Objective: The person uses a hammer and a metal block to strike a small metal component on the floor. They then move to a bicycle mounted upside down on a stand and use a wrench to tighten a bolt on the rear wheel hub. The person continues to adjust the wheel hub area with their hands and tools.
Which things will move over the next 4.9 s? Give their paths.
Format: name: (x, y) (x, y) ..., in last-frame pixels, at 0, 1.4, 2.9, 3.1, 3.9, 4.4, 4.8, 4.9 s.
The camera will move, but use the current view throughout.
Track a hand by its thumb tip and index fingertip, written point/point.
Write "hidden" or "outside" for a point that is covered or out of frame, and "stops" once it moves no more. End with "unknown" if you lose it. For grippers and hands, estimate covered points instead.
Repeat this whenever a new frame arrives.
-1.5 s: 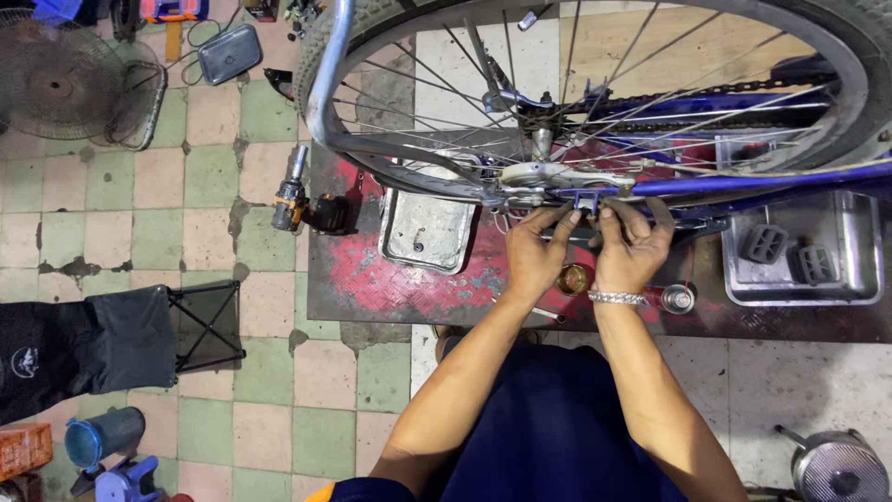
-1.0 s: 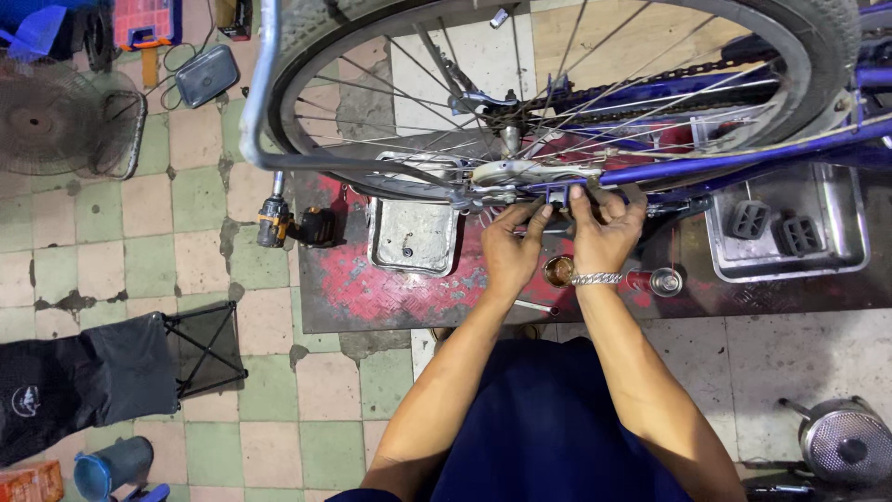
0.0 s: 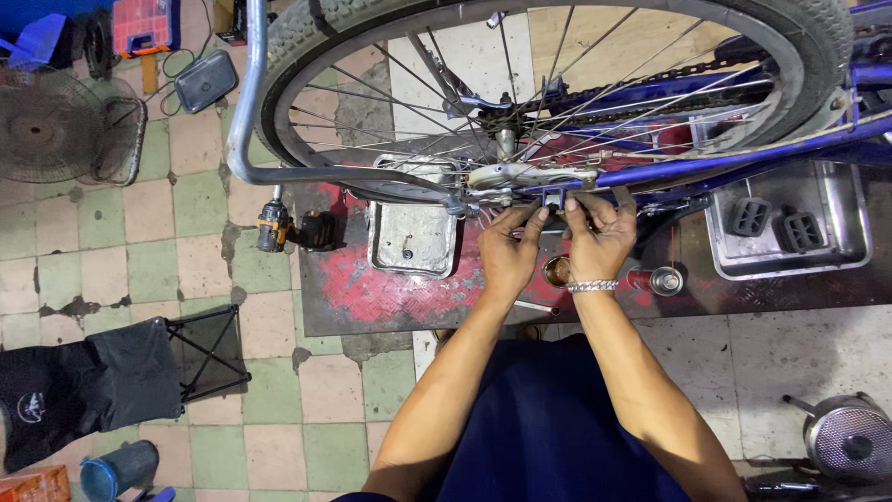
ratchet wrench with chrome socket: hidden hidden hidden hidden (657, 420) (590, 413) (598, 430) (604, 437)
left hand: (544, 213)/(538, 201) (540, 216)/(534, 204) (514, 206)/(506, 190) (487, 225)/(480, 209) (627, 454)/(627, 445) (612, 438)/(605, 430) (603, 435)/(608, 428) (603, 444)/(619, 438)
right hand: (568, 202)/(614, 182) (563, 207)/(603, 189) (543, 179)/(569, 175) (544, 168)/(564, 171) (637, 468)/(635, 461) (607, 412)/(588, 409) (609, 432)/(603, 428) (616, 438)/(608, 437)

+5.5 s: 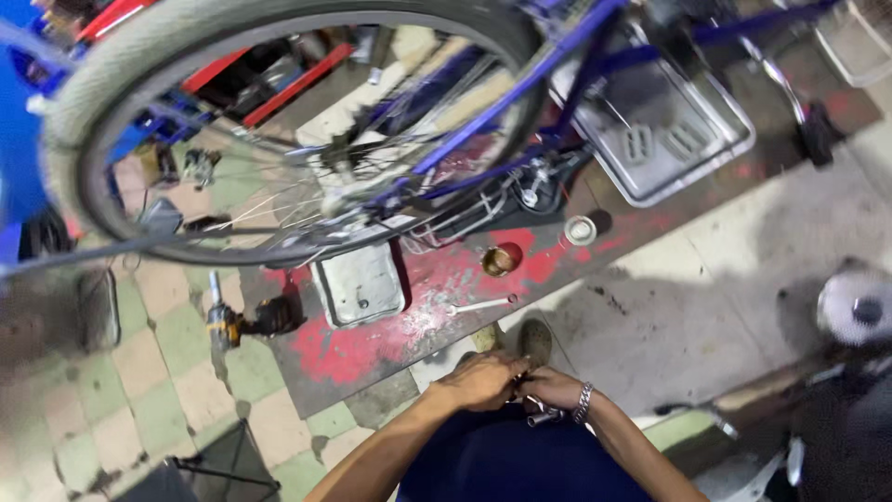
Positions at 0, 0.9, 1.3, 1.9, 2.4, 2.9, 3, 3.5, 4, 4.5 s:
ratchet wrench with chrome socket: (541, 409) (475, 311) (497, 272) (455, 182) (427, 180) (439, 202) (442, 201) (437, 177) (444, 208) (440, 181)
thin metal hex key: hidden (394, 289) (371, 227) (370, 196) (379, 200) (373, 198) (375, 198) (373, 194) (372, 198) (373, 202)
left hand: (507, 390)/(527, 368) (402, 316)/(386, 283) (379, 242)/(361, 211) (380, 214)/(359, 188) (388, 206)/(374, 194) (379, 203)/(372, 193) stops
right hand: (516, 391)/(519, 399) (457, 327)/(469, 329) (471, 282)/(491, 269) (431, 183)/(444, 185) (419, 187)/(410, 159) (407, 173)/(425, 200) (415, 189)/(439, 197) (425, 183)/(434, 161) (412, 177)/(430, 198) (435, 182)/(431, 166)

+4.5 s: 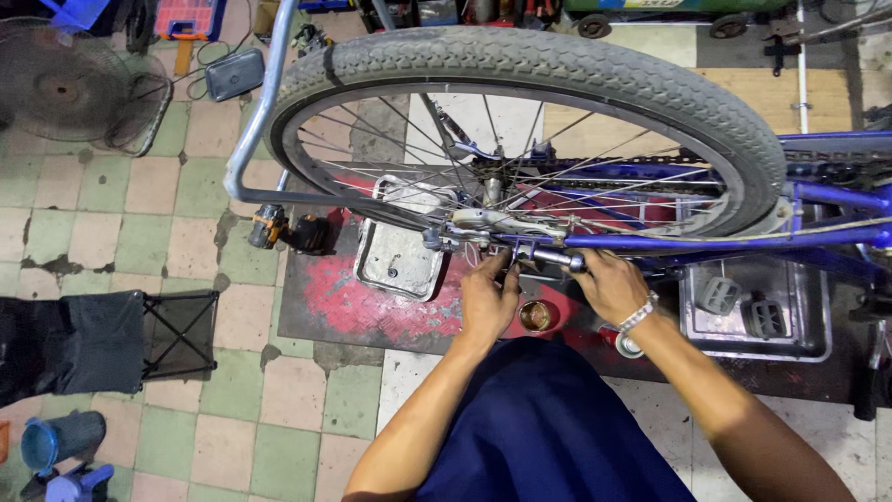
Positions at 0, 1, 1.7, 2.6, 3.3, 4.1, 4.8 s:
ratchet wrench with chrome socket: (569, 262) (582, 272) (587, 265) (578, 275) (583, 276) (416, 335) (397, 253)
thin metal hex key: (510, 261) (525, 245) (536, 245) (531, 263) (510, 268) (394, 323) (353, 251)
left hand: (515, 268)/(509, 248) (524, 265)/(521, 244) (529, 270)/(525, 248) (523, 282)/(518, 261) (508, 282)/(501, 263) (424, 325)/(431, 326) (405, 270)/(405, 257)
right hand: (572, 270)/(577, 251) (592, 252)/(567, 288) (591, 271)/(597, 248) (580, 283)/(593, 263) (602, 255)/(581, 280) (450, 351)/(455, 351) (409, 368)/(422, 366)

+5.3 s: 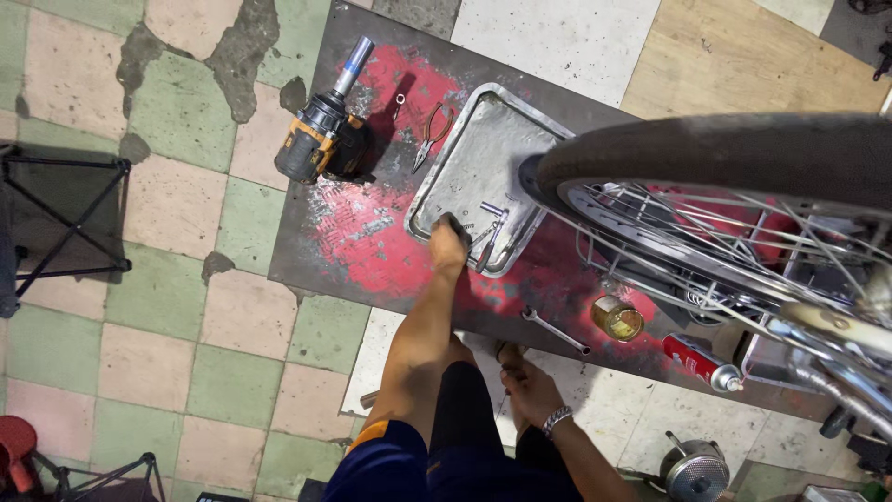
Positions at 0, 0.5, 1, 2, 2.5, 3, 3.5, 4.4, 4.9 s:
small round black cap: (452, 220) (494, 312) (624, 340) outside hidden hidden hidden hidden hidden
small metal coil spring: hidden hidden hidden hidden hidden hidden hidden (443, 217) (556, 353)
left hand: (461, 232)/(450, 217) (494, 314)/(500, 314) outside outside (641, 396)/(625, 372) (453, 260)/(439, 260) (443, 184)/(427, 182) (454, 211)/(445, 219) (552, 341)/(557, 336)
right hand: (502, 373)/(507, 368) (572, 367)/(577, 360) outside outside (725, 417)/(725, 385) (536, 324)/(539, 304) (472, 210)/(483, 198) (511, 237)/(504, 238) (581, 365)/(583, 387)

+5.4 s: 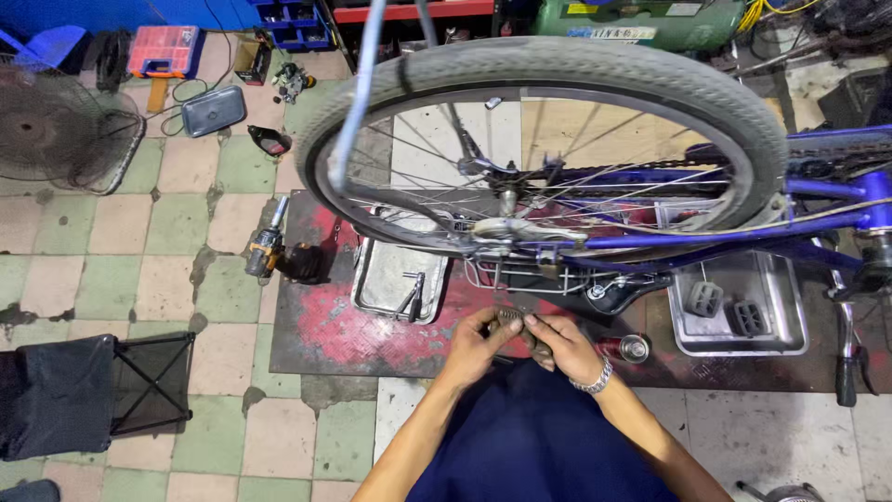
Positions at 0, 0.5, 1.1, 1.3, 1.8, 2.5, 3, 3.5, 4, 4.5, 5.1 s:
small metal coil spring: (507, 321) (516, 314) (526, 305) (530, 301) (525, 307) (534, 297) (535, 297) (534, 294) (539, 288) stops
left hand: (517, 321)/(515, 324) (517, 267)/(505, 252) (536, 275)/(527, 267) (552, 307)/(535, 299) (530, 313)/(526, 302) (541, 306)/(535, 291) (539, 308)/(535, 293) (539, 304)/(533, 287) (543, 296)/(528, 284) (539, 291)/(525, 278) (548, 286)/(534, 272)
right hand: (532, 318)/(527, 341) (552, 317)/(552, 339) (554, 316)/(545, 331) (553, 298)/(541, 302) (561, 272)/(553, 285) (555, 275)/(550, 284) (552, 278)/(548, 287) (550, 276)/(548, 286) (551, 273)/(538, 280) (558, 264)/(548, 270) (560, 264)/(546, 267)

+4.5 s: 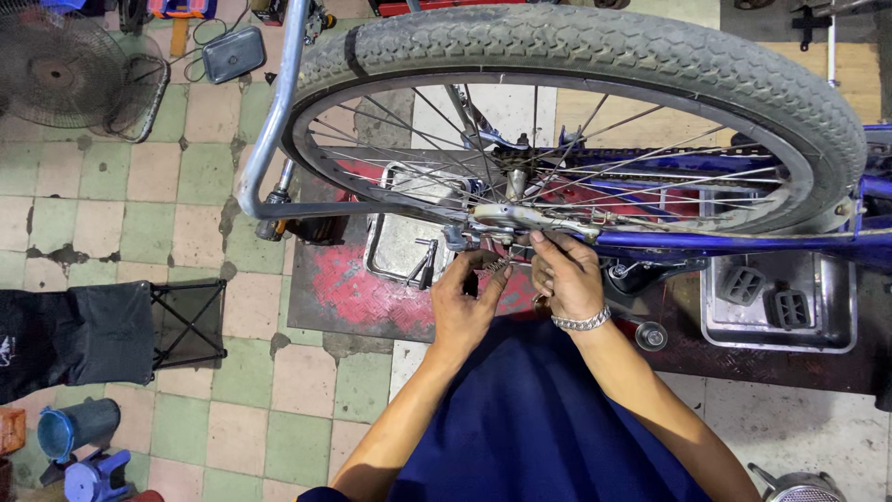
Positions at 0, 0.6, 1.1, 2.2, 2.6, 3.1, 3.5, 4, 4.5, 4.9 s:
small metal coil spring: (502, 262) (506, 259) (500, 258) (507, 250) (514, 247) hidden hidden hidden hidden hidden
left hand: (506, 269)/(491, 256) (516, 263)/(501, 248) (514, 260)/(499, 245) (521, 248)/(514, 250) (529, 247)/(526, 257) (525, 236)/(521, 241) (529, 235)/(524, 236) (520, 231)/(515, 232) (512, 232)/(503, 232) (509, 233)/(499, 228)
right hand: (536, 236)/(528, 242) (537, 236)/(524, 240) (536, 239)/(526, 241) (555, 231)/(546, 242) (543, 257)/(540, 227) (561, 247)/(564, 212) (570, 226)/(582, 220) (573, 229)/(585, 229) (619, 243)/(635, 222) (650, 238)/(642, 228)

